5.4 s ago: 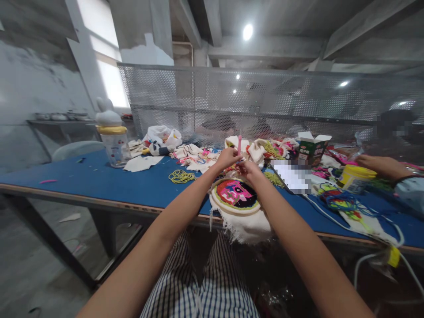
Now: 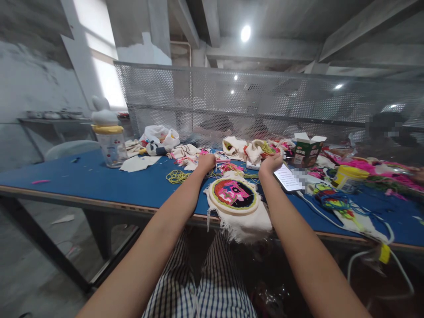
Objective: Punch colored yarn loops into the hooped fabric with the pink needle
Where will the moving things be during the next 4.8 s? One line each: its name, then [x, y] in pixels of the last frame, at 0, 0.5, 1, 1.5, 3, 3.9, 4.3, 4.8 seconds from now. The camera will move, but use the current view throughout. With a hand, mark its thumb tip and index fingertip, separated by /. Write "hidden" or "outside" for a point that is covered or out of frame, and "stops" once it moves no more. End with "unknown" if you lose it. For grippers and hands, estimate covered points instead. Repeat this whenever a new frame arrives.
pink punch needle: hidden hidden [227, 150] [238, 154] [216, 168] stops
right hand: [275, 151]/[273, 151] [265, 151]/[264, 152] [247, 154]/[245, 154] [243, 152]/[240, 153] [256, 145]/[250, 147] [263, 152]/[262, 153] [261, 152]/[260, 153] [258, 143]/[250, 145]

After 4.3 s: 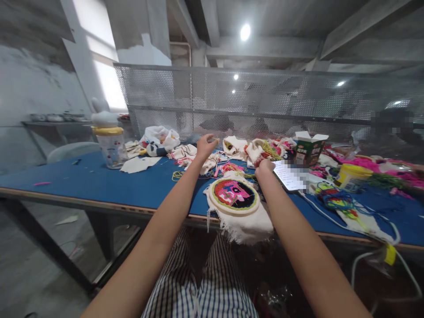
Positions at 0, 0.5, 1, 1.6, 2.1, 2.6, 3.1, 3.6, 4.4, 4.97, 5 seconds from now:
yellow-green yarn strand: [178, 174] [178, 174] [181, 175] [228, 155] [229, 157] [216, 169] [232, 160] [236, 154] [235, 152] stops
left hand: [219, 139]/[216, 135] [218, 134]/[218, 132] [235, 139]/[234, 135] [236, 160]/[241, 148] [229, 156]/[230, 157] [220, 148]/[220, 145] [231, 136]/[243, 146] [243, 144]/[242, 151] [239, 146]/[238, 150] [230, 143]/[230, 148] [230, 143]/[231, 148]
right hand: [262, 151]/[261, 153] [258, 142]/[250, 145] [236, 153]/[231, 152] [236, 152]/[230, 150] [241, 150]/[235, 148] [241, 149]/[235, 146] [242, 150]/[236, 145] [241, 148]/[237, 143] [241, 148]/[240, 149] stops

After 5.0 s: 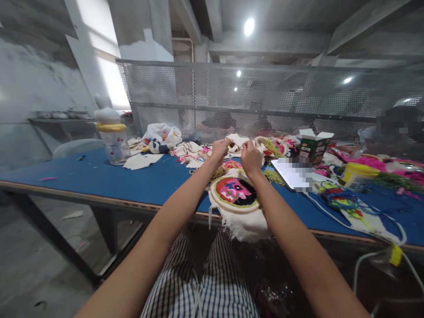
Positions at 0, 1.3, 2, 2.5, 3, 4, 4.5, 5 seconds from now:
yellow-green yarn strand: [235, 148] [249, 156] [199, 145] [172, 169] [169, 169] [196, 171] [194, 164] [192, 157]
left hand: [232, 140]/[233, 145] [248, 152]/[247, 162] [186, 148]/[182, 148] [192, 162]/[194, 160] [236, 152]/[235, 144] [190, 163]/[187, 164] [143, 151]/[141, 156] [201, 122]/[197, 124]
right hand: [244, 146]/[242, 146] [277, 138]/[271, 132] [279, 139]/[271, 133] [261, 141]/[254, 136] [238, 150]/[233, 150] [255, 136]/[251, 144] unknown

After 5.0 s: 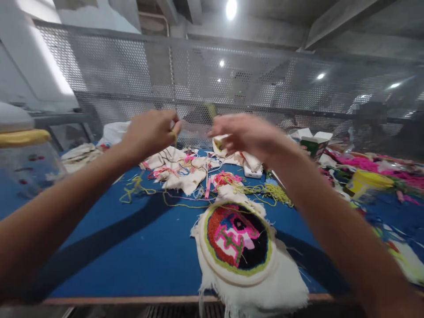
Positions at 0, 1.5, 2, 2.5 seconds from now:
yellow-green yarn strand: [166, 190] [245, 196] [226, 201] [207, 207]
left hand: [179, 127]/[173, 129] [279, 175]/[272, 186] unknown
right hand: [221, 129]/[225, 132] [309, 106]/[324, 108] unknown

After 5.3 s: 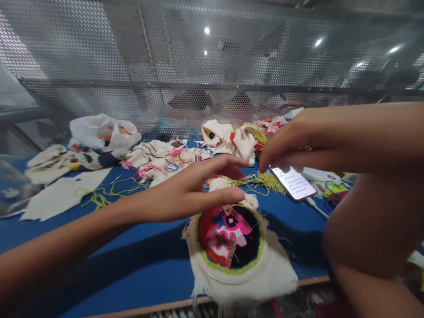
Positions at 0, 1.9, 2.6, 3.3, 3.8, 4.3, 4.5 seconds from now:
yellow-green yarn strand: hidden [199, 202] [189, 200] [183, 201] [185, 198] stops
left hand: [238, 196]/[249, 170] [239, 170]/[233, 171] [226, 186]/[227, 184] [225, 189]/[225, 185] [225, 194]/[229, 186] [223, 195]/[224, 189] [215, 175]/[214, 159]

